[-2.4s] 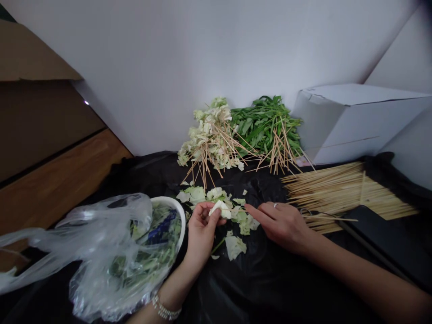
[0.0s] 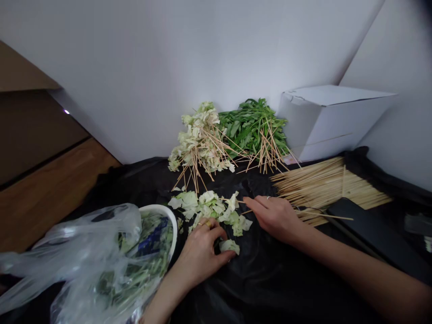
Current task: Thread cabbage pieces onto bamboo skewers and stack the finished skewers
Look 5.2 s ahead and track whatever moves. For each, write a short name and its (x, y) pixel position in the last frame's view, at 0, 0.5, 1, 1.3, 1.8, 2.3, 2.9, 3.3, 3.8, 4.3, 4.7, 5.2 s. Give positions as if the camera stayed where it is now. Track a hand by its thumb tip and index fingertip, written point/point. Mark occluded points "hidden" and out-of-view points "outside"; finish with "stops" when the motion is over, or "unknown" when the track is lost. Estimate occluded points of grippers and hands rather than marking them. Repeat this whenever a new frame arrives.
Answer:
bamboo skewer: (241, 202) (241, 199) (241, 204) (236, 209) (236, 210) (236, 210) (236, 209) (244, 194) (244, 196) (242, 199) (238, 210) (239, 207)
whitish cabbage piece: (232, 202) (233, 199) (233, 204) (228, 211) (228, 212) (228, 212) (227, 211) (236, 193) (235, 195) (234, 198) (229, 212) (230, 208)
pale cabbage leaf piece: (229, 247) (221, 227) (215, 209) (213, 208) (214, 208) (216, 207) (222, 209) (231, 189) (230, 191) (228, 195) (224, 208) (224, 205)
light green cabbage piece: (231, 218) (231, 218) (231, 218) (231, 218) (231, 218) (231, 218) (231, 218) (231, 218) (223, 213) (216, 211) (212, 211) (213, 208)
left hand: (234, 252)/(227, 242) (223, 224)/(220, 218) (214, 215)/(209, 216) (211, 213)/(205, 212) (210, 213)/(207, 210) (212, 214)/(207, 211) (218, 218)/(217, 212) (226, 227)/(232, 219) (220, 223)/(227, 214) (213, 215)/(203, 204) (209, 212)/(197, 199) (216, 217)/(205, 199)
right hand: (255, 206)/(244, 200) (256, 205)/(246, 198) (257, 207)/(243, 201) (252, 214)/(240, 206) (252, 213)/(239, 206) (253, 213)/(239, 207) (252, 214)/(240, 207) (259, 200)/(248, 192) (259, 201)/(247, 193) (257, 204)/(245, 197) (254, 213)/(241, 207) (253, 210)/(241, 204)

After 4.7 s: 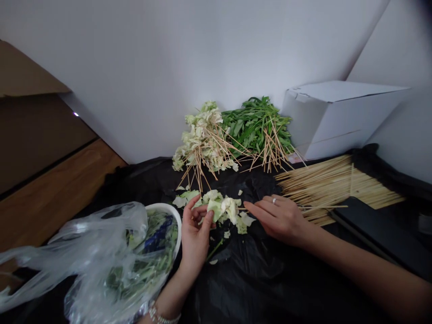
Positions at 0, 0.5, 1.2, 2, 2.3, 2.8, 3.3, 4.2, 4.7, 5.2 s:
bamboo skewer: (242, 209) (243, 206) (244, 204) (243, 206) (242, 206) (242, 209) (242, 207) (244, 209) (249, 196) (249, 196)
whitish cabbage piece: (234, 211) (234, 207) (235, 204) (232, 206) (233, 207) (232, 209) (233, 209) (235, 213) (241, 198) (241, 197)
pale cabbage leaf piece: (228, 207) (228, 204) (229, 202) (226, 203) (227, 205) (227, 207) (228, 208) (230, 212) (236, 195) (236, 194)
light green cabbage piece: (216, 210) (217, 207) (219, 207) (216, 204) (218, 206) (222, 209) (220, 208) (224, 211) (231, 194) (231, 193)
left hand: (213, 210)/(201, 197) (220, 216)/(209, 198) (216, 218)/(220, 202) (215, 213)/(210, 207) (216, 214)/(212, 209) (217, 215)/(216, 209) (215, 212)/(212, 206) (222, 217)/(216, 206) (211, 213)/(212, 207) (202, 236)/(219, 224)
right hand: (258, 211)/(245, 205) (257, 208)/(245, 202) (259, 204)/(247, 199) (256, 208)/(246, 203) (256, 208)/(245, 204) (256, 212)/(245, 206) (255, 209)/(246, 205) (255, 211)/(245, 208) (263, 199)/(252, 197) (263, 198)/(252, 195)

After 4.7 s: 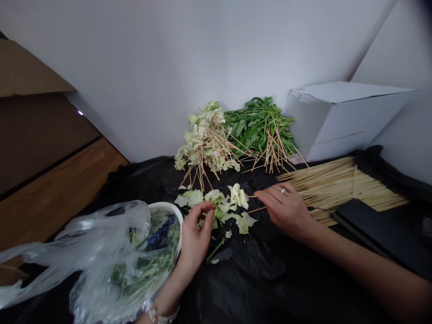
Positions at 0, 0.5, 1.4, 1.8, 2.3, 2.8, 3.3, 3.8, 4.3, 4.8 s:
bamboo skewer: (251, 196) (251, 196) (250, 197) (250, 198) (248, 201) (240, 212) (241, 209) stops
left hand: (213, 212)/(214, 206) (204, 235)/(220, 224) (216, 222)/(213, 208) (218, 218)/(218, 211) (217, 211)/(215, 206) (215, 209)/(212, 210) (215, 210)/(212, 210) (217, 212)/(215, 210) (212, 210)/(214, 211) (217, 212)/(218, 213)
right hand: (265, 200)/(254, 197) (265, 199)/(254, 195) (265, 200)/(254, 197) (265, 200)/(253, 198) (264, 204)/(252, 198) (261, 217)/(243, 210) (258, 215)/(245, 208) stops

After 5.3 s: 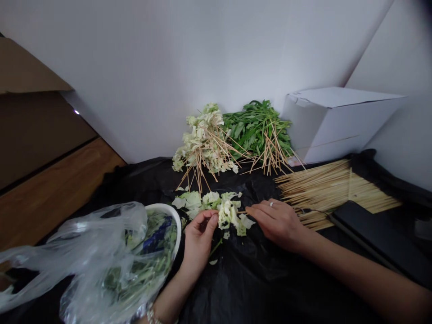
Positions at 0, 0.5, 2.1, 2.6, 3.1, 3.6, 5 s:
bamboo skewer: (258, 210) (258, 210) (258, 210) (258, 210) (254, 198) (243, 202) (241, 192)
ruffled cabbage piece: (225, 214) (223, 213) hidden (228, 113) stops
left hand: (219, 216)/(219, 216) (214, 215)/(215, 217) (251, 260)/(251, 265) (236, 240)/(240, 243) (212, 217)/(214, 210) (220, 219)/(220, 212) (223, 224)/(223, 226)

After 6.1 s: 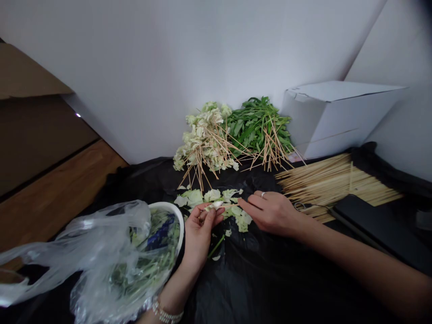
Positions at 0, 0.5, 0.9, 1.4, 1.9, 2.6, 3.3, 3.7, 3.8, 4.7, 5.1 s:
bamboo skewer: (235, 204) (235, 204) (235, 205) (237, 206) (251, 198) (249, 201) (239, 206) (239, 204) (239, 204) (237, 210) (243, 192)
small cabbage scrap: (216, 206) (216, 205) (219, 206) (230, 208) (248, 202) (247, 206) (235, 211) (235, 208) (235, 208) (232, 213) (237, 195)
small pale green cabbage piece: hidden hidden hidden hidden (228, 209) (228, 209) (225, 210) (225, 209) (224, 209) (227, 210) (230, 193)
left hand: (216, 208)/(212, 207) (218, 210)/(214, 205) (222, 213)/(217, 205) (231, 219)/(225, 207) (226, 221)/(234, 222) (227, 218)/(231, 217) (224, 212)/(218, 212) (223, 211)/(217, 211) (223, 211)/(217, 211) (228, 217)/(222, 214) unknown
right hand: (248, 209)/(239, 202) (249, 208)/(241, 202) (249, 209)/(242, 205) (247, 210)/(241, 206) (262, 198)/(259, 201) (258, 199)/(256, 204) (252, 204)/(242, 203) (254, 202)/(241, 201) (254, 201)/(241, 200) (246, 209)/(239, 207) (252, 197)/(245, 192)

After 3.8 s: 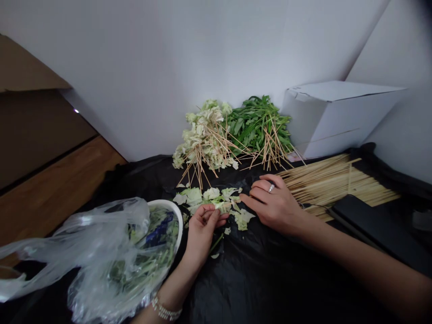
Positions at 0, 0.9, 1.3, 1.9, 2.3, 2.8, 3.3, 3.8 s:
bamboo skewer: (238, 202) (236, 208) (243, 191) (241, 194) (241, 195) (238, 201) stops
small cabbage scrap: (234, 206) (231, 211) (237, 194) (236, 197) (235, 199) (231, 206) stops
small pale green cabbage piece: (223, 207) (226, 208) (229, 192) (229, 195) (228, 197) (226, 206) stops
thin pale cabbage piece: hidden hidden (216, 213) (216, 211) (215, 207) stops
right hand: (253, 200)/(240, 199) (245, 208)/(238, 206) (252, 196)/(244, 191) (250, 198)/(242, 192) (250, 198)/(241, 193) (249, 204)/(237, 200) stops

